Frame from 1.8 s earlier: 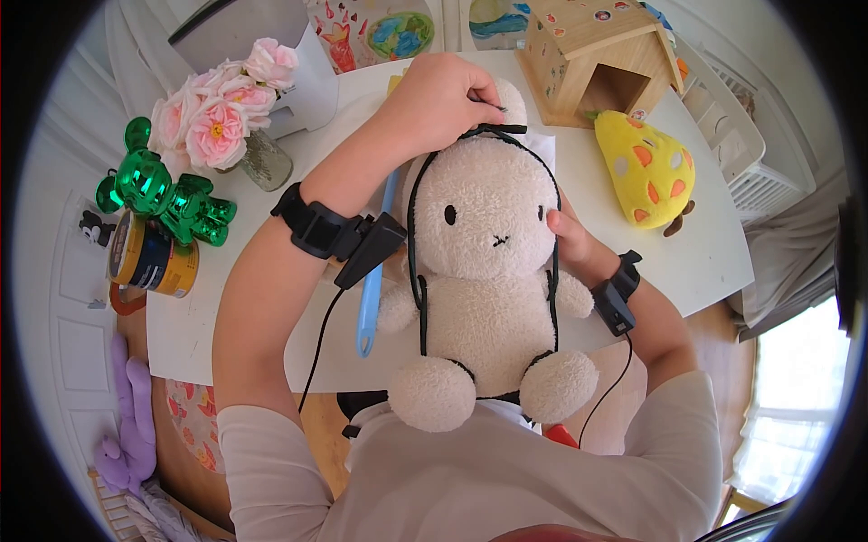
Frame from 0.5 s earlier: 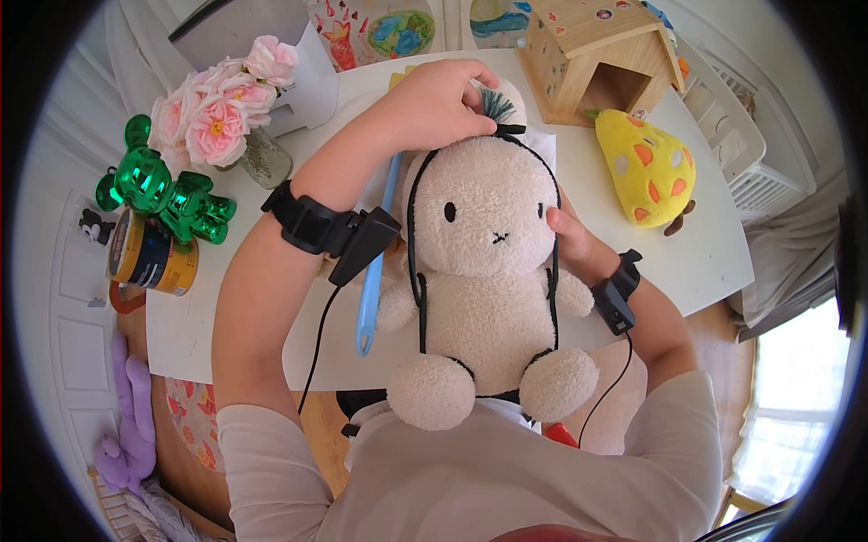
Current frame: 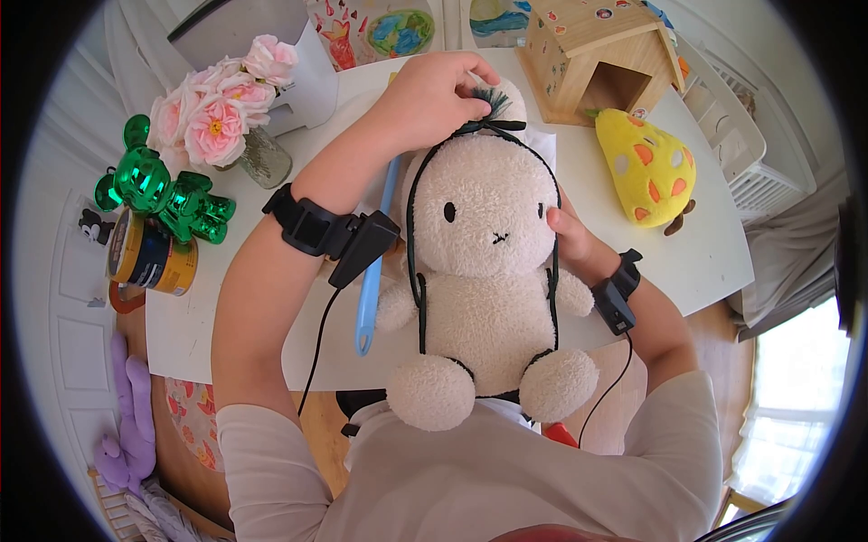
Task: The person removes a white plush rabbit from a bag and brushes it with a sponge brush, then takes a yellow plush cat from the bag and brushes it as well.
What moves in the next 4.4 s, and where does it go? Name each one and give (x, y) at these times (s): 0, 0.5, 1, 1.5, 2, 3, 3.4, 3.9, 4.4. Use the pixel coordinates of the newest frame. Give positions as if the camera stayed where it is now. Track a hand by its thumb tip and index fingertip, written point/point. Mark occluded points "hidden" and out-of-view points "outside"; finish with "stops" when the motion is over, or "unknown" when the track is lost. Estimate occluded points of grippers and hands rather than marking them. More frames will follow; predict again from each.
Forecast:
white plush rabbit with dark ribbon: (486, 268) (486, 269) (485, 268) (485, 267) (484, 267) (485, 263) (487, 257) (501, 232) (500, 238)
yellow sponge brush with blue handle: (387, 201) (387, 201) (387, 201) (387, 201) (387, 201) (387, 201) (392, 186) (306, 93) (384, 130)
left hand: (483, 107)/(491, 83) (477, 90)/(484, 78) (475, 79)/(481, 67) (492, 124)/(477, 115) (512, 115)/(507, 105) (367, 141)/(357, 157) (381, 268)/(365, 258) (274, 183)/(284, 153) (299, 202)/(304, 180)
right hand: (554, 213)/(509, 163) (555, 213)/(509, 163) (553, 214)/(508, 164) (553, 212)/(509, 163) (552, 213)/(509, 164) (552, 209)/(509, 164) (550, 209)/(509, 160) (562, 186)/(528, 156) (556, 183)/(525, 166)

